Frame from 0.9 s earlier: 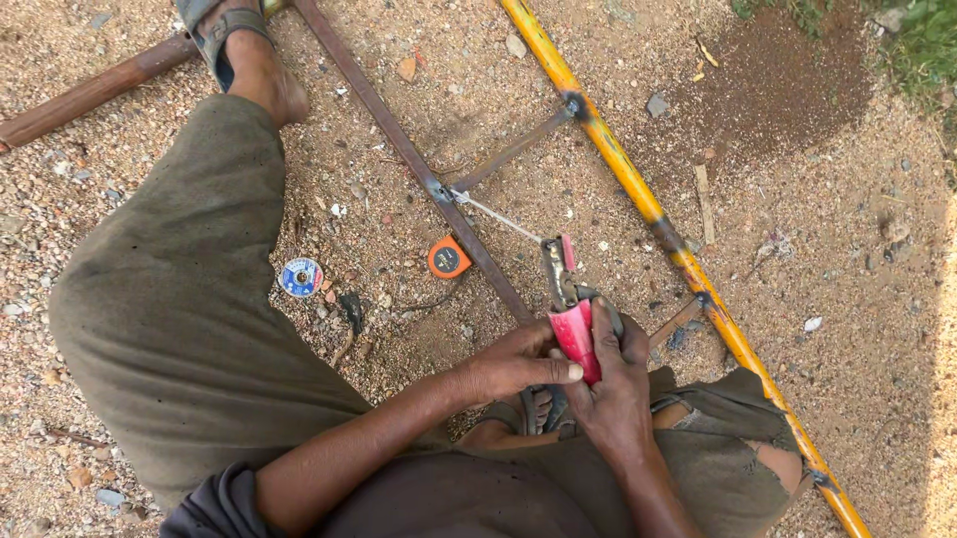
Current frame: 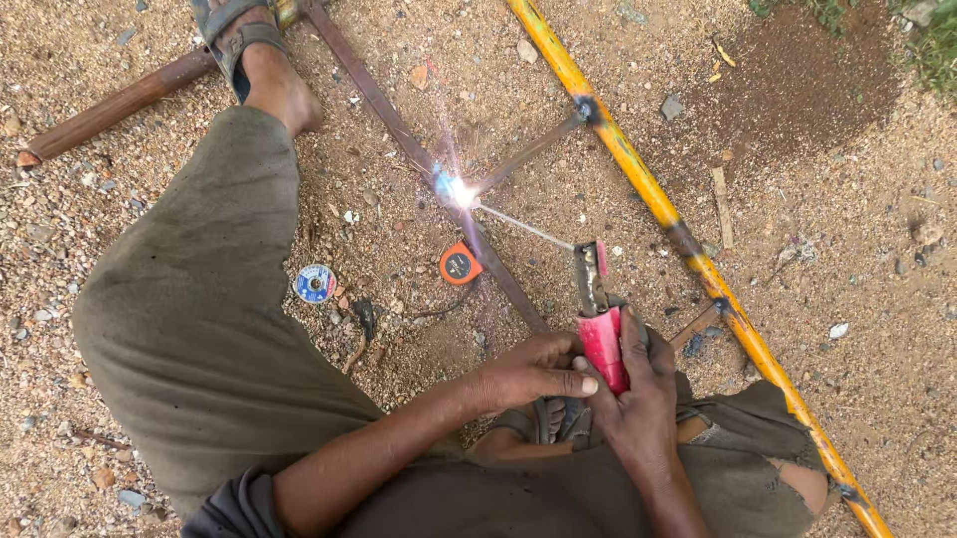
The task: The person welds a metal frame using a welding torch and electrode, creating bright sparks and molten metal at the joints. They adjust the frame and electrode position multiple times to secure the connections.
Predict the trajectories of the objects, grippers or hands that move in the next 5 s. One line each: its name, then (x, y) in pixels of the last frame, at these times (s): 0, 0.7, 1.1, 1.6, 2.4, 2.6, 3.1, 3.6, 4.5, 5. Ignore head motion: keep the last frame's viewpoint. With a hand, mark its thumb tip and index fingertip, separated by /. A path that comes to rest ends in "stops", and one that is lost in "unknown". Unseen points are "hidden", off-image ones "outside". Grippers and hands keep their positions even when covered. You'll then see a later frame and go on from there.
red welding electrode holder with rod: (598, 320) (652, 326) (640, 332) (608, 333) (597, 328) (594, 328) (597, 329) (601, 327) (649, 328) (623, 321)
left hand: (593, 388)/(608, 364) (614, 394)/(623, 353) (618, 395)/(632, 366) (608, 415)/(617, 386) (602, 402)/(608, 377) (604, 402)/(612, 377) (604, 402)/(616, 378) (605, 402)/(616, 374) (613, 402)/(620, 359) (613, 402)/(627, 368)
right hand: (583, 364)/(630, 310) (645, 329)/(646, 322) (619, 357)/(657, 317) (589, 374)/(639, 323) (581, 368)/(627, 314) (581, 372)/(625, 318) (583, 372)/(627, 317) (586, 369)/(630, 316) (643, 335)/(647, 322) (602, 352)/(644, 307)

